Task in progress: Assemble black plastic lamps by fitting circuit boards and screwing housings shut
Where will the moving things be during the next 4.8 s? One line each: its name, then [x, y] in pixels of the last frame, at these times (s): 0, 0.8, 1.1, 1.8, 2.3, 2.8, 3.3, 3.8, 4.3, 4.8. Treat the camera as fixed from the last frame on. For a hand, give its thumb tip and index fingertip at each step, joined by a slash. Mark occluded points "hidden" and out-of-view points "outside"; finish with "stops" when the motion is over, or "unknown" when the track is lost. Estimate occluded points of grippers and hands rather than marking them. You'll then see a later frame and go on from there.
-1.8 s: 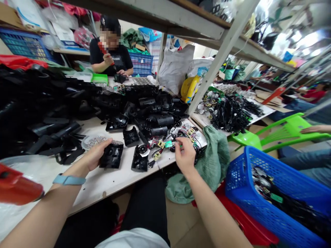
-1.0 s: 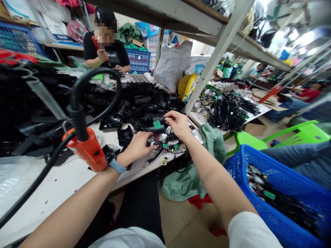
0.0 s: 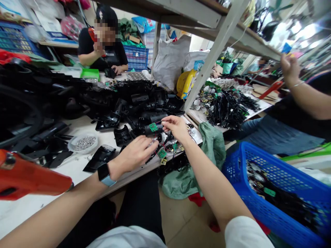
green circuit board with wired lamp module and cable: [154, 127] [175, 81] [159, 93] [163, 95] [172, 80] [179, 88] [179, 62] [169, 112] outside outside
left hand: [149, 151]/[158, 145] [150, 137]/[153, 127] [152, 141]/[158, 132] [164, 158]/[166, 154] [164, 147]/[166, 136] [158, 147]/[160, 142] [159, 150]/[162, 143] [161, 141]/[169, 135] outside outside
right hand: [161, 122]/[162, 121] [183, 77]/[185, 79] [167, 88]/[170, 87] [168, 94]/[171, 93] [180, 77]/[181, 76] [182, 85]/[185, 87] [188, 61]/[190, 60] [186, 106]/[197, 102] outside outside

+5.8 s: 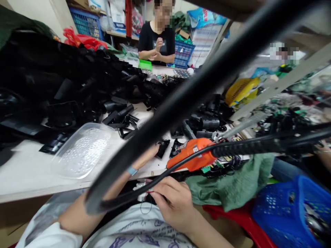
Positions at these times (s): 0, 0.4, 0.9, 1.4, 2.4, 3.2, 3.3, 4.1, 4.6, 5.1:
black plastic housing half (base): [162, 148] [146, 157] [125, 182] [129, 182] [129, 185] [130, 185] [130, 184] [136, 184] [137, 185] [133, 184]
green circuit board with wired lamp module and cable: [144, 191] [153, 183] [137, 182] [130, 181] [134, 175] [133, 176] [133, 176] [139, 176] stops
left hand: [158, 144]/[157, 138] [142, 159]/[147, 148] [120, 163]/[136, 168] [123, 163]/[138, 168] [129, 165]/[137, 172] [130, 167]/[136, 172] [130, 167]/[136, 172] [134, 165]/[141, 173] [134, 167]/[141, 173] [133, 168]/[137, 171]
right hand: [155, 191]/[153, 192] [163, 182]/[160, 185] [145, 180]/[142, 182] [140, 178]/[136, 181] [141, 172]/[140, 177] [140, 172]/[141, 179] [140, 173]/[141, 179] [145, 173]/[145, 178] [144, 173]/[145, 179] [142, 175]/[143, 181]

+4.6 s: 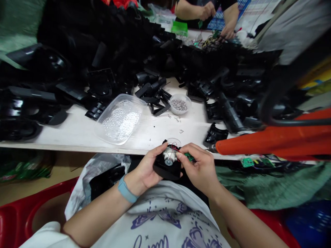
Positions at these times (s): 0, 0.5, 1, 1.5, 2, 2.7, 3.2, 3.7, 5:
black plastic housing half (base): [169, 163] [165, 160] [166, 161] [173, 151] [167, 138] [170, 139] [173, 144] [183, 144] [185, 140]
green circuit board with wired lamp module and cable: [173, 155] [170, 153] [171, 157] [181, 152] [181, 154] [174, 147] [180, 157] [185, 160] [184, 141]
left hand: [166, 145]/[175, 152] [165, 145]/[171, 149] [167, 149]/[171, 153] [175, 143]/[174, 127] [173, 141]/[163, 118] [169, 136]/[172, 132] [173, 140]/[170, 125] [185, 138]/[186, 128] [192, 148]/[190, 127]
right hand: [180, 153]/[180, 159] [177, 155]/[178, 161] [177, 156]/[177, 162] [181, 160]/[179, 162] [181, 153]/[182, 153] [169, 162]/[167, 151] [196, 162]/[194, 153] [198, 166]/[191, 162] [188, 162]/[183, 159]

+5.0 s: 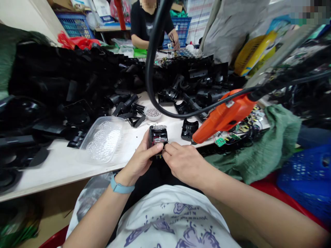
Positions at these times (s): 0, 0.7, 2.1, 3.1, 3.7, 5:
black plastic housing half (base): [158, 138] [146, 138] [150, 139] [149, 145] [159, 153] [159, 160]
green circuit board with wired lamp module and cable: [159, 140] [149, 142] [153, 144] [151, 148] [162, 156] [162, 167]
left hand: [164, 143]/[161, 127] [149, 149]/[148, 130] [158, 153]/[147, 123] [154, 155]/[149, 138] [165, 167]/[166, 149] [162, 169]/[166, 150]
right hand: [168, 157]/[165, 156] [174, 158]/[173, 156] [166, 145]/[167, 150] [165, 156]/[163, 160] [163, 154]/[157, 152] [163, 158]/[162, 162]

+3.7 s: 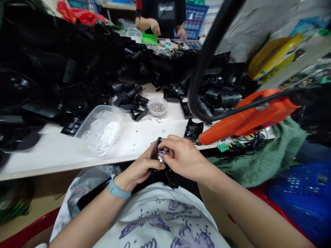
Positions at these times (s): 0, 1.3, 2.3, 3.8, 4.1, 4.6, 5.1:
black plastic housing half (base): [159, 153] [158, 159] [150, 159] [145, 156] stops
black plastic housing half (cover): [193, 130] [193, 130] [190, 126] [145, 154] [145, 154] stops
green circuit board with wired lamp module and cable: [162, 156] [161, 168] [150, 162] hidden hidden hidden hidden
left hand: [164, 168]/[168, 149] [161, 169]/[168, 150] [147, 166]/[153, 149] [140, 148]/[141, 133] [142, 149]/[140, 133] [144, 154]/[140, 134] [153, 163]/[139, 136]
right hand: [164, 154]/[157, 151] [164, 159]/[162, 162] [194, 128]/[194, 118] [149, 153]/[156, 138] [150, 152]/[156, 137] [154, 157]/[157, 138] [153, 169]/[159, 140]

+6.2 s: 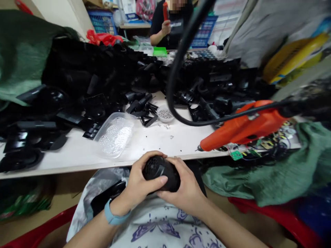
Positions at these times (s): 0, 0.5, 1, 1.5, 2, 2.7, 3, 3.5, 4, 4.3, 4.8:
black plastic housing half (base): [159, 176] [151, 165] [155, 166] [163, 176] [161, 182] [161, 160] [163, 158] [164, 163] [149, 156] [163, 138] [154, 146]
black plastic housing half (cover): [163, 173] [153, 162] [157, 164] [165, 174] [163, 180] [162, 159] [164, 156] [166, 160] [150, 155] [164, 137] [154, 145]
orange electric screwdriver: [242, 127] [242, 127] [242, 127] [242, 127] [242, 127] [242, 127] [242, 127] [242, 127] [239, 125] [209, 100] [196, 106]
left hand: [167, 176]/[162, 154] [142, 147]/[143, 147] [142, 150]/[146, 148] [157, 173]/[157, 154] [156, 175]/[155, 162] [151, 148]/[155, 139] [159, 139]/[159, 142] [153, 144]/[164, 143] [149, 151]/[156, 149] [164, 133]/[170, 132] [155, 140]/[162, 141]
right hand: [160, 188]/[163, 161] [170, 172]/[170, 167] [167, 176]/[175, 154] [165, 191]/[172, 162] [165, 197]/[168, 165] [172, 152]/[164, 160] [170, 149]/[161, 155] [177, 155]/[158, 170] [205, 146]/[221, 126] [190, 102]/[192, 106] [184, 107]/[186, 111]

